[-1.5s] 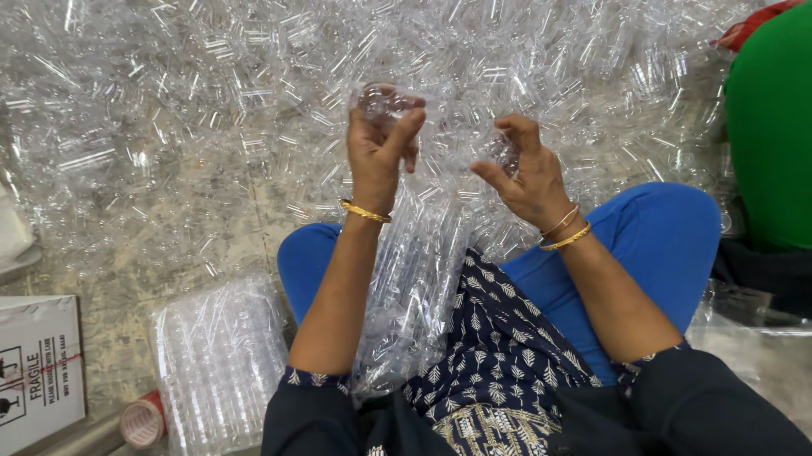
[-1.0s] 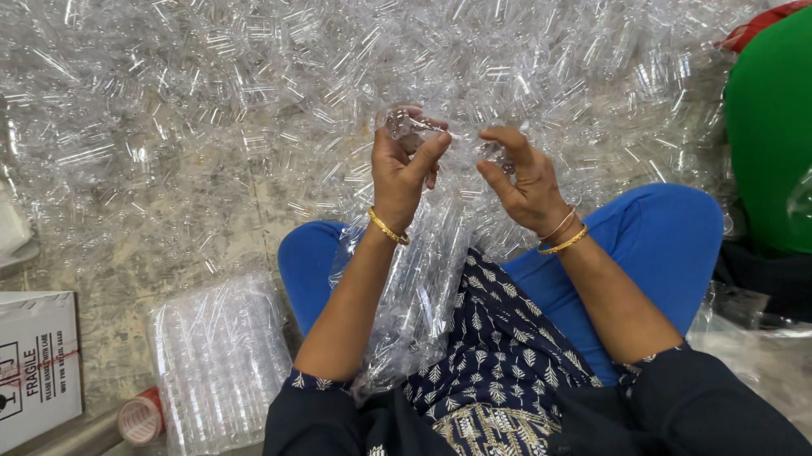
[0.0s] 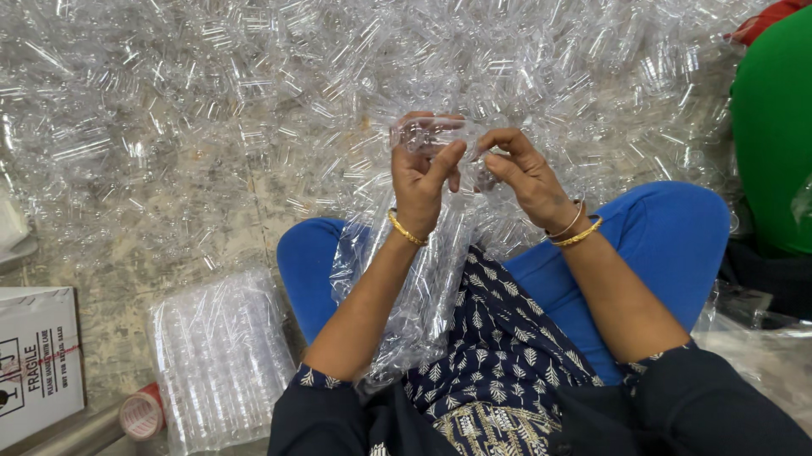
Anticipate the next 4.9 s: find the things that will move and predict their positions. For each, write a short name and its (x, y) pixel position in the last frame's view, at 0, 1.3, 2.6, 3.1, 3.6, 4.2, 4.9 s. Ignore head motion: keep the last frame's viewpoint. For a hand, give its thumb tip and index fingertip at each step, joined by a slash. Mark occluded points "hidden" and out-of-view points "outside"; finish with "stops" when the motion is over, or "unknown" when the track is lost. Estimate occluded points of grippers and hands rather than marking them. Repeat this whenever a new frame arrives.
stack of clear plastic cups: (485, 167) (501, 162) (550, 131) (549, 133) (536, 139) (536, 130) (525, 129)
left hand: (455, 146)/(429, 115) (414, 136)/(385, 90) (456, 114)/(451, 82) (442, 98)/(433, 82) (467, 136)/(473, 92) (405, 76)/(385, 45) (427, 68)/(414, 52)
right hand: (492, 162)/(484, 149) (521, 152)/(481, 144) (593, 95)/(542, 95) (593, 91)/(542, 92) (573, 100)/(523, 104) (575, 98)/(525, 98) (560, 106)/(510, 122)

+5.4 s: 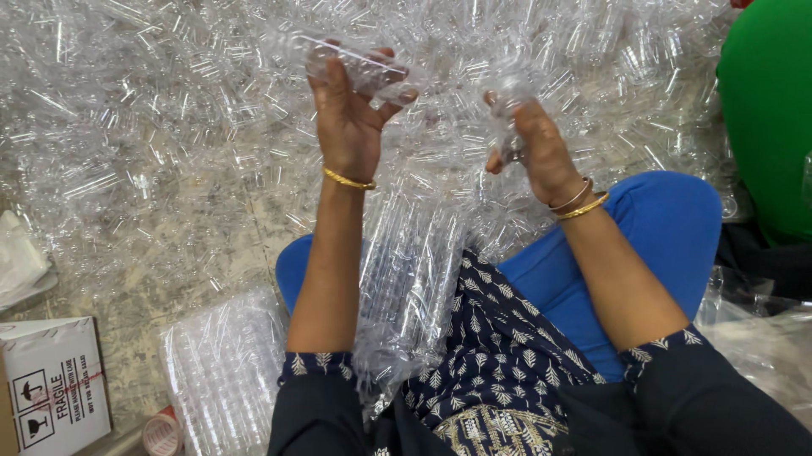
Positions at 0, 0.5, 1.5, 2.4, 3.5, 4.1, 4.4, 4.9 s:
clear plastic bag filled with cup stacks: (409, 286) (409, 286) (395, 269) (363, 288) outside outside (324, 374) (312, 353)
stack of clear plastic cups: (507, 114) (411, 149) (362, 355) hidden hidden hidden hidden hidden
left hand: (338, 68)/(347, 44) (349, 143)/(312, 102) (320, 412)/(315, 377) (310, 286)/(293, 292) outside outside (264, 369)/(267, 389) (277, 414)/(248, 364)
right hand: (520, 113)/(490, 108) (456, 185)/(470, 152) (403, 293)/(354, 290) (352, 423)/(315, 422) (282, 287)/(272, 302) (366, 404)/(389, 410) (400, 287)/(414, 286) (421, 300)/(414, 268)

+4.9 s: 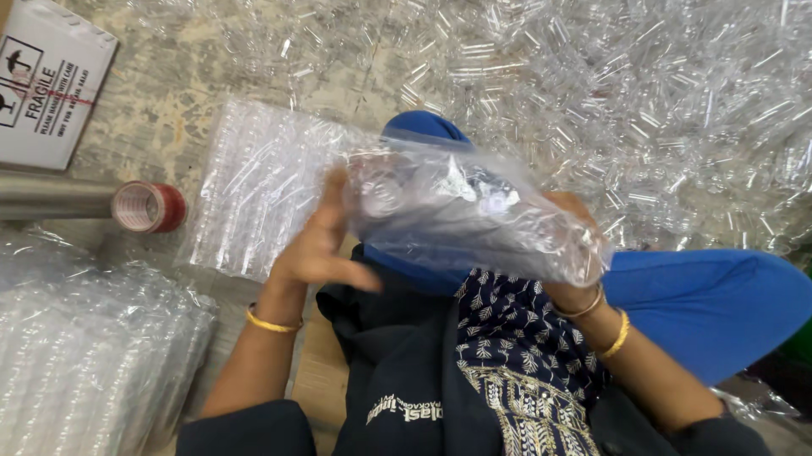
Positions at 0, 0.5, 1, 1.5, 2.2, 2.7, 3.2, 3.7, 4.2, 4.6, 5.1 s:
clear plastic bag filled with cup stacks: (472, 213) (351, 146) (249, 193) (252, 184) stops
stack of clear plastic cups: hidden hidden hidden hidden hidden hidden (688, 138) (657, 169) (649, 177) (649, 165) (581, 182)
left hand: (387, 247)/(389, 185) (295, 142)/(286, 126) (200, 142)/(182, 136) (175, 119)/(127, 93) (354, 5)/(319, 29) (528, 90)/(534, 46) (581, 108)/(591, 68) (550, 179)/(555, 173) (565, 206)/(569, 202) (571, 194)/(570, 161) (594, 147)/(592, 129)
right hand: (523, 238)/(548, 206) (421, 209)/(436, 170) (294, 197)/(301, 188) (342, 237)/(338, 219) (784, 168)/outside (586, 102)/(609, 76) (663, 150)/(711, 119) (649, 178)/(660, 154) (657, 181)/(658, 153) (603, 179)/(619, 148) (557, 205)/(606, 151)

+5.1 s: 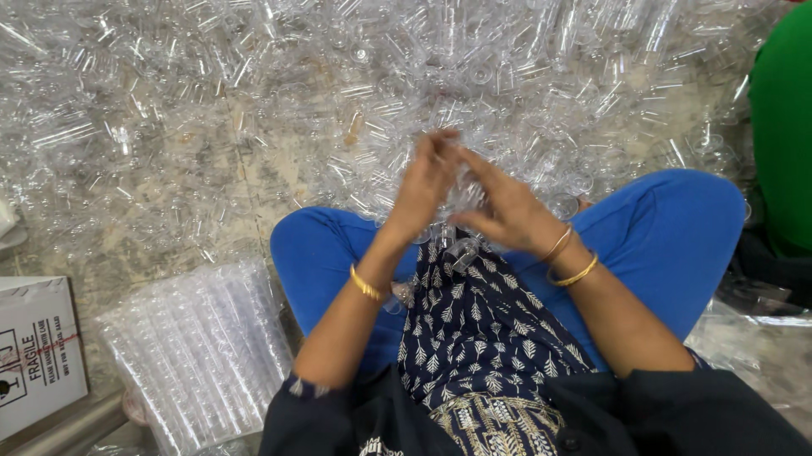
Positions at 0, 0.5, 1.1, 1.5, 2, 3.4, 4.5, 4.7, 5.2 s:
stack of clear plastic cups: (467, 187) (591, 110) (582, 108) (563, 128) (520, 133) (599, 114) (616, 108) (589, 116) (611, 110)
left hand: (456, 155)/(451, 134) (461, 86)/(452, 84) (498, 110)/(494, 115) (481, 123)/(472, 99) (486, 73)/(466, 29) (531, 100)/(524, 24) (457, 33)/(461, 4) (507, 60)/(503, 2) (453, 146)/(444, 136)
right hand: (460, 219)/(471, 149) (593, 110)/(604, 89) (578, 115)/(583, 79) (583, 105)/(551, 105) (531, 137)/(525, 98) (650, 106)/(579, 95) (659, 96)/(593, 96) (634, 99)/(570, 102) (658, 97)/(594, 91)

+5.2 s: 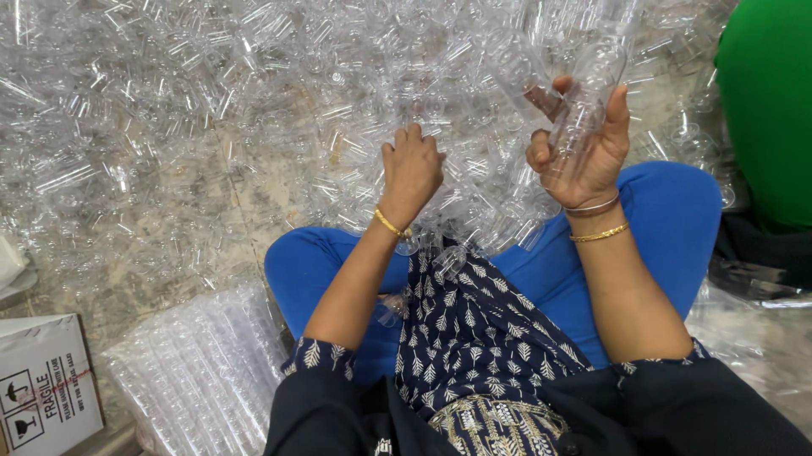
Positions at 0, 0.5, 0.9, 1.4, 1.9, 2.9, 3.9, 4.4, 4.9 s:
stack of clear plastic cups: (584, 108) (544, 124) (536, 138) (503, 148) (413, 176) (372, 218) (242, 357) (203, 330) (305, 368)
clear plastic bag: hidden hidden hidden hidden hidden (745, 352) (575, 234) (504, 298) (403, 237)
left hand: (438, 155)/(429, 146) (385, 100)/(381, 100) (405, 106)/(367, 62) (344, 90)/(367, 59) (349, 162)/(337, 132) (406, 248)/(396, 225) (397, 295)/(358, 278) (352, 264)/(303, 248) (417, 314)/(380, 290)
right hand: (629, 90)/(565, 91) (582, 103)/(522, 106) (566, 109)/(505, 126) (521, 132)/(469, 150) (458, 205)/(470, 168) (674, 267)/(691, 257) (436, 300)/(450, 307) (362, 268)/(360, 250) (491, 225)/(485, 217)

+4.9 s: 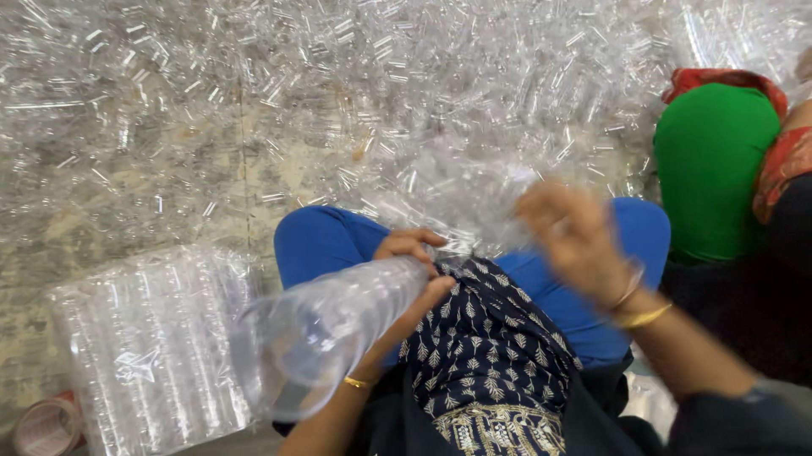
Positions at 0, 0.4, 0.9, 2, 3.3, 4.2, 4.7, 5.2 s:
stack of clear plastic cups: (332, 323) (341, 238) (439, 239) (468, 229) (470, 230) (478, 230) stops
clear plastic bag: (457, 209) (416, 238) (479, 229) (485, 221) (417, 272) (442, 267) stops
left hand: (452, 284)/(425, 254) (441, 286)/(428, 273) (477, 297)/(460, 266) (427, 264)/(406, 241) (466, 311)/(457, 297) (201, 116)/(213, 141) (346, 88)/(343, 89) (436, 114)/(423, 78)
right hand: (529, 214)/(523, 207) (460, 307)/(467, 303) (505, 264)/(500, 277) (545, 235)/(530, 196) (406, 411)/(351, 387) (603, 111)/(611, 119) unknown

